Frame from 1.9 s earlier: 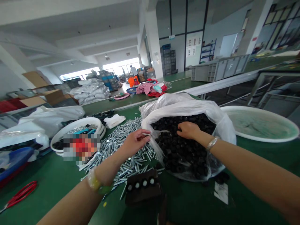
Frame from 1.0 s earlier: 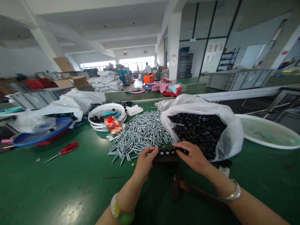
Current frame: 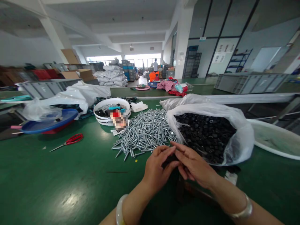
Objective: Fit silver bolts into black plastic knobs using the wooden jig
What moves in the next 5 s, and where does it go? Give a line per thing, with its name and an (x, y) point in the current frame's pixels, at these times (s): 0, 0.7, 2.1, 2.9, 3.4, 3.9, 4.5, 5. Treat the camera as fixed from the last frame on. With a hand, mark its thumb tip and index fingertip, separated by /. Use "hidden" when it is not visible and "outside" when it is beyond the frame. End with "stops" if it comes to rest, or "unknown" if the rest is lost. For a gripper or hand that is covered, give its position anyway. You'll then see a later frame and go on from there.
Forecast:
wooden-handled hammer: (192, 189) (192, 189) (192, 189) (192, 189) (203, 172) (216, 151) (194, 145) (178, 151)
left hand: (173, 159)/(173, 146) (167, 152)/(169, 145) (165, 154)/(168, 149) (165, 155)/(166, 146) (160, 153)/(160, 149) (157, 149)/(156, 148) (158, 150)/(157, 150) (157, 149)/(156, 151)
right hand: (175, 148)/(171, 142) (191, 140)/(190, 134) (174, 143)/(170, 145) (178, 144)/(176, 143) unknown

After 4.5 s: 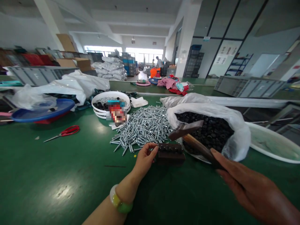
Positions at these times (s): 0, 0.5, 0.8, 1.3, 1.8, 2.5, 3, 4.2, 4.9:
wooden-handled hammer: (196, 145) (179, 151) (186, 165) (198, 190) stops
pair of black knobs with bolts: (163, 147) (163, 147) (163, 147) (161, 150) (162, 150) (119, 169) (117, 174) outside hidden
left hand: (158, 149)/(157, 149) (157, 148)/(156, 150) (156, 147)/(156, 149) (163, 153)/(161, 146) (167, 154)/(169, 148) (127, 167)/(128, 163) (123, 175)/(124, 170) unknown
right hand: (217, 173)/(208, 152) (206, 170)/(193, 153) unknown

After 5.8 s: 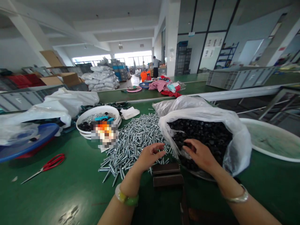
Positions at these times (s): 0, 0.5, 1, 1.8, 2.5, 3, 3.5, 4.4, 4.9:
black plastic knob: (185, 144) (156, 149) (150, 153) (154, 155) (143, 172) (155, 173) (166, 172) stops
silver bolt: hidden hidden (168, 156) (159, 153) (145, 172) (157, 173) (166, 172) stops
black plastic knob: hidden hidden hidden hidden hidden (205, 138) (176, 145) (148, 155) (149, 157)
silver bolt: hidden hidden hidden hidden hidden hidden hidden (165, 149) (152, 156)
left hand: (165, 153)/(165, 146) (158, 150)/(159, 146) (156, 151)/(156, 149) (163, 157)/(161, 153) (151, 176)/(150, 167) (161, 180)/(158, 167) (166, 167)/(164, 157) (153, 156)/(153, 151) (157, 161)/(155, 155)
right hand: (185, 146)/(183, 142) (161, 150)/(162, 153) (171, 157)/(167, 157) (159, 150)/(157, 153) (200, 139)/(199, 136) (204, 140)/(202, 138) (178, 147)/(177, 145) (169, 151)/(166, 150) (153, 157)/(154, 157)

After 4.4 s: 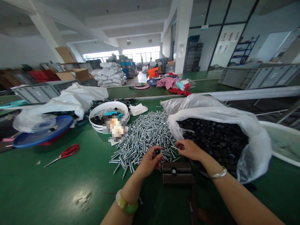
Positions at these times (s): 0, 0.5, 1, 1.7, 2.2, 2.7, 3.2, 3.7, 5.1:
black plastic knob: (157, 152) (159, 154) (159, 163) (163, 172) (170, 169) (172, 171) stops
silver bolt: (174, 148) (162, 154) (163, 161) (163, 172) (170, 169) (173, 171) stops
black plastic knob: hidden hidden hidden hidden (209, 142) (208, 151) (190, 146) (184, 148) (167, 146)
left hand: (163, 153)/(162, 149) (167, 159)/(166, 153) (171, 169)/(168, 160) (170, 174)/(168, 167) (175, 175)/(171, 166) (176, 177)/(171, 167) (182, 154)/(181, 147) (182, 144)/(182, 146) (166, 145)/(167, 143)
right hand: (179, 151)/(175, 149) (164, 155)/(165, 155) (162, 163)/(169, 160) (198, 135)/(200, 139) (207, 143)/(205, 139) (205, 154)/(203, 150) (192, 150)/(189, 148) (184, 149)/(184, 149) (175, 141)/(174, 139)

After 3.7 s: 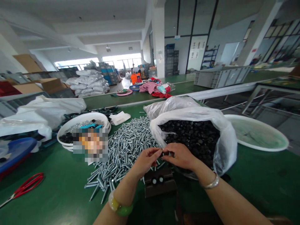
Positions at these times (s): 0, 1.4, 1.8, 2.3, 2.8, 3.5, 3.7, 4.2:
black plastic knob: (164, 153) (147, 154) (148, 154) (147, 154) (142, 159) (144, 161) (147, 167) (139, 185)
silver bolt: hidden (151, 150) (149, 151) (148, 152) (145, 157) (148, 160) (150, 165) (141, 186)
left hand: (160, 150)/(162, 151) (146, 154)/(147, 151) (146, 153)/(147, 152) (147, 154)/(148, 152) (152, 158)/(149, 155) (154, 165)/(149, 160) (157, 170)/(153, 165) (144, 189)/(142, 182)
right hand: (163, 155)/(164, 153) (153, 148)/(153, 146) (151, 150)/(149, 150) (149, 154)/(149, 154) (150, 156)/(153, 157) (150, 158)/(153, 153) (150, 165)/(151, 159) (201, 148)/(198, 147)

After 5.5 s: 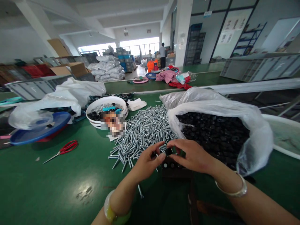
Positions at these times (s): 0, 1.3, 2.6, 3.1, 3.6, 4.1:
black plastic knob: (169, 151) (159, 150) (188, 166) (188, 167) (166, 166) (166, 166)
silver bolt: hidden (164, 147) hidden hidden (166, 166) (166, 166)
left hand: (166, 156)/(168, 146) (166, 153)/(165, 148) (192, 169)/(187, 165) (192, 168)/(187, 164) (186, 143)/(183, 146) (204, 132)/(199, 132)
right hand: (172, 156)/(168, 149) (166, 144)/(164, 144) (214, 164)/(208, 160) (212, 175)/(205, 171) (191, 153)/(191, 154) (204, 145)/(201, 147)

